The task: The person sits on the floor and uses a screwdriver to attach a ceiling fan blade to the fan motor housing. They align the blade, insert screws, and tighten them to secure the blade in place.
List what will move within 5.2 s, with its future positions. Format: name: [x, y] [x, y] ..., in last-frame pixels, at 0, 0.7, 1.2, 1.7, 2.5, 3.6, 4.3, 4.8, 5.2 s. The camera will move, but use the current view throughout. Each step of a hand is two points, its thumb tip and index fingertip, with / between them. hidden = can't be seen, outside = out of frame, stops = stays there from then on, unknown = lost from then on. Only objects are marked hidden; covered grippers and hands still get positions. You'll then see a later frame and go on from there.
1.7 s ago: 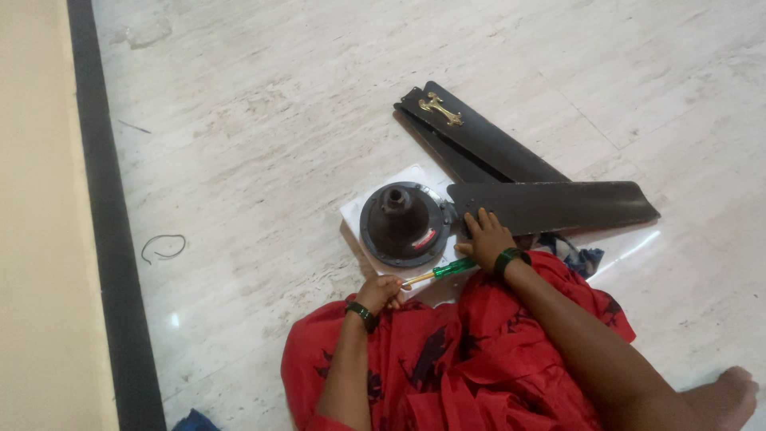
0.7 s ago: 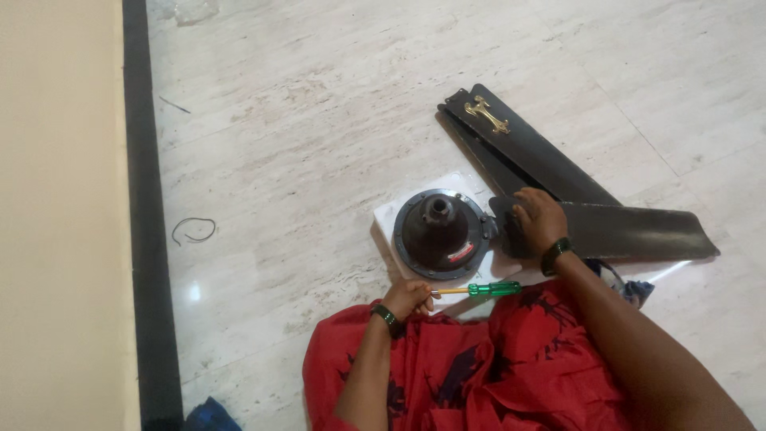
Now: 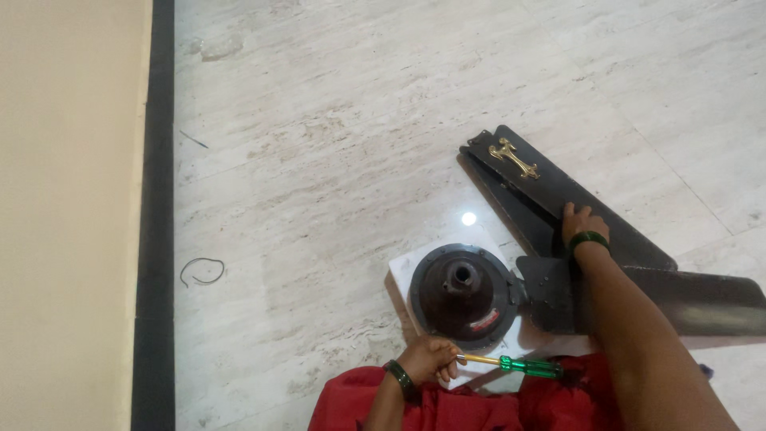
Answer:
dark fan blade with gold ornament: [577, 206] [531, 173] [581, 173] [690, 166] [573, 114] [569, 212] [562, 218] [559, 213] [558, 205]
right hand: [572, 217]/[571, 203] [545, 184]/[535, 176] [597, 157]/[583, 162] [744, 148]/[707, 139] [529, 128]/[532, 124] [559, 218]/[553, 218] [568, 232]/[571, 228] [569, 223]/[583, 232] [564, 212]/[562, 215]

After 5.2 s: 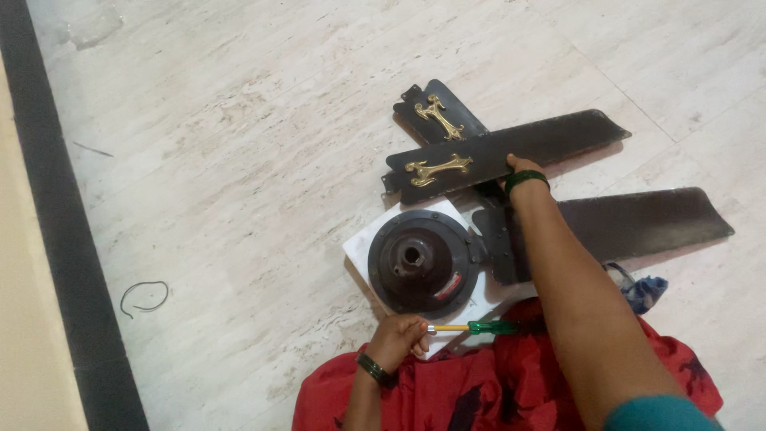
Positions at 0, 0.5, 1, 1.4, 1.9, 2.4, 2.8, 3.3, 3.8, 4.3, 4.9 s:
dark fan blade with gold ornament: [505, 152] [543, 70] [511, 57] [548, 105] [557, 127] [503, 69] [479, 71] [459, 85] [435, 102] [432, 128] [444, 132]
right hand: [514, 156]/[513, 160] [547, 83]/[563, 73] [547, 41]/[543, 35] [547, 90]/[542, 92] [539, 124]/[524, 125] [539, 51]/[543, 61] [512, 39]/[511, 54] [485, 59]/[487, 58] [459, 105]/[466, 80] [454, 127]/[459, 107] [479, 181]/[487, 146]

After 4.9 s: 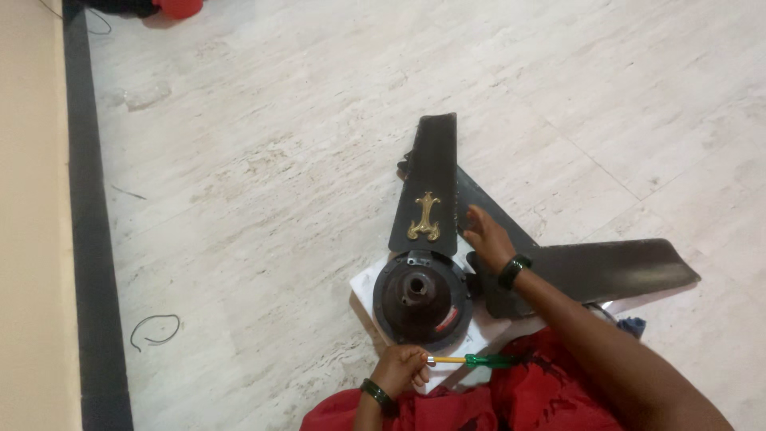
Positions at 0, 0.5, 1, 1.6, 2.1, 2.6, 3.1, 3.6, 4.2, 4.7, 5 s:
green-handled screwdriver: [472, 360] [461, 344] [454, 336] [453, 354] stops
left hand: [424, 354]/[430, 364] [413, 348]/[422, 359] [410, 352]/[419, 361] [409, 357]/[417, 368] [410, 364]/[419, 374] stops
right hand: [466, 232]/[471, 203] [494, 318]/[505, 277] [485, 340]/[498, 289] [491, 309]/[529, 262] [493, 316]/[522, 270] [493, 322]/[511, 274] [498, 327]/[506, 280] [498, 321]/[500, 287] [496, 317]/[488, 310] [496, 316]/[488, 308] [500, 311]/[494, 298]

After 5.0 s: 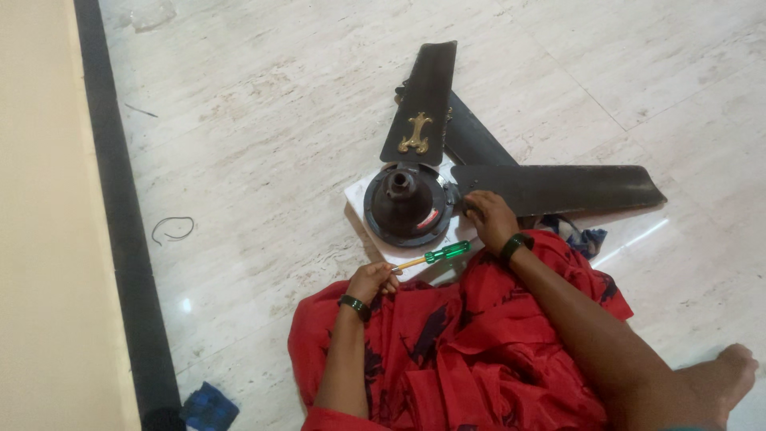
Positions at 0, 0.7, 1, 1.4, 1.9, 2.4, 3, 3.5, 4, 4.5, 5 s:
green-handled screwdriver: [431, 257] [432, 265] [433, 265] [433, 264] [431, 260] [430, 259] [435, 247] [438, 237] [429, 238] [407, 221] [406, 228]
left hand: [387, 264]/[395, 274] [390, 269]/[397, 278] [390, 269]/[398, 278] [390, 269]/[397, 278] [388, 267]/[397, 276] [386, 267]/[396, 275] [392, 263]/[403, 270] [379, 256]/[382, 250] [383, 254]/[382, 247] [381, 250]/[381, 247] [384, 245]/[382, 244]
right hand: [470, 212]/[466, 200] [446, 188]/[448, 190] [452, 188]/[447, 184] [448, 191]/[450, 190] [447, 192]/[446, 190] [447, 185]/[447, 186] [440, 246]/[436, 239] [436, 243]/[438, 230] [427, 243]/[429, 228] [394, 222]/[412, 216] [402, 234]/[403, 193]

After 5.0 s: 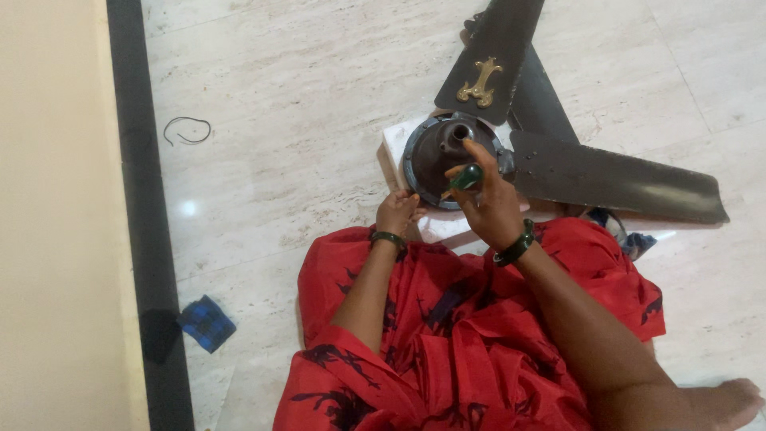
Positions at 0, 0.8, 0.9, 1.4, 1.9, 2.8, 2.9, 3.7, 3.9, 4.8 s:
green-handled screwdriver: [461, 182] [449, 180] [449, 180] [444, 173] [443, 170] [460, 180] [463, 179] [466, 177] [460, 179] [459, 187]
right hand: [453, 187]/[470, 140] [445, 188]/[445, 152] [444, 186]/[446, 152] [437, 176]/[446, 143] [443, 177]/[436, 148] [463, 178]/[458, 149] [465, 178]/[457, 154] [459, 173]/[471, 144] [458, 177]/[460, 154] [463, 174]/[464, 156]

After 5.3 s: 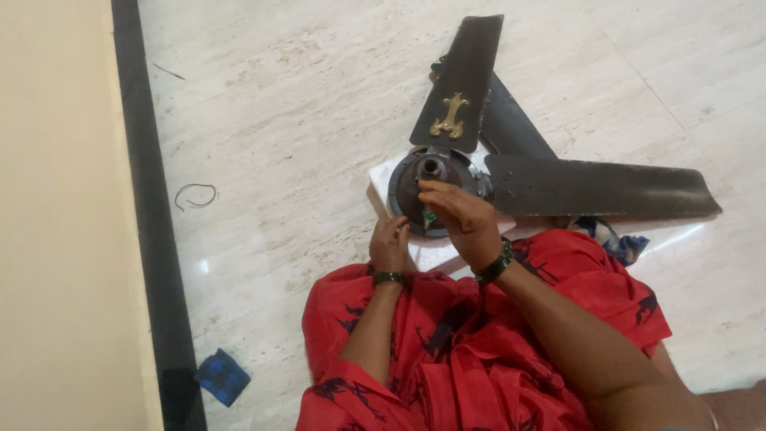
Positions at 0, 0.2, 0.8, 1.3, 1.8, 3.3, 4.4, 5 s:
green-handled screwdriver: [429, 215] [427, 210] [429, 232] [427, 225] [433, 214] [417, 246] [446, 245] [459, 228]
left hand: [407, 227]/[405, 219] [407, 228]/[406, 221] [411, 230]/[409, 225] [411, 228]/[407, 224] [393, 223]/[389, 220] [408, 238]/[422, 223] [444, 248]/[440, 241] [410, 233]/[405, 218]
right hand: [432, 206]/[423, 192] [438, 203]/[424, 182] [422, 219]/[423, 202] [426, 219]/[421, 204] [436, 203]/[428, 187] [400, 248]/[387, 229] [448, 248]/[455, 224] [467, 228]/[477, 203]

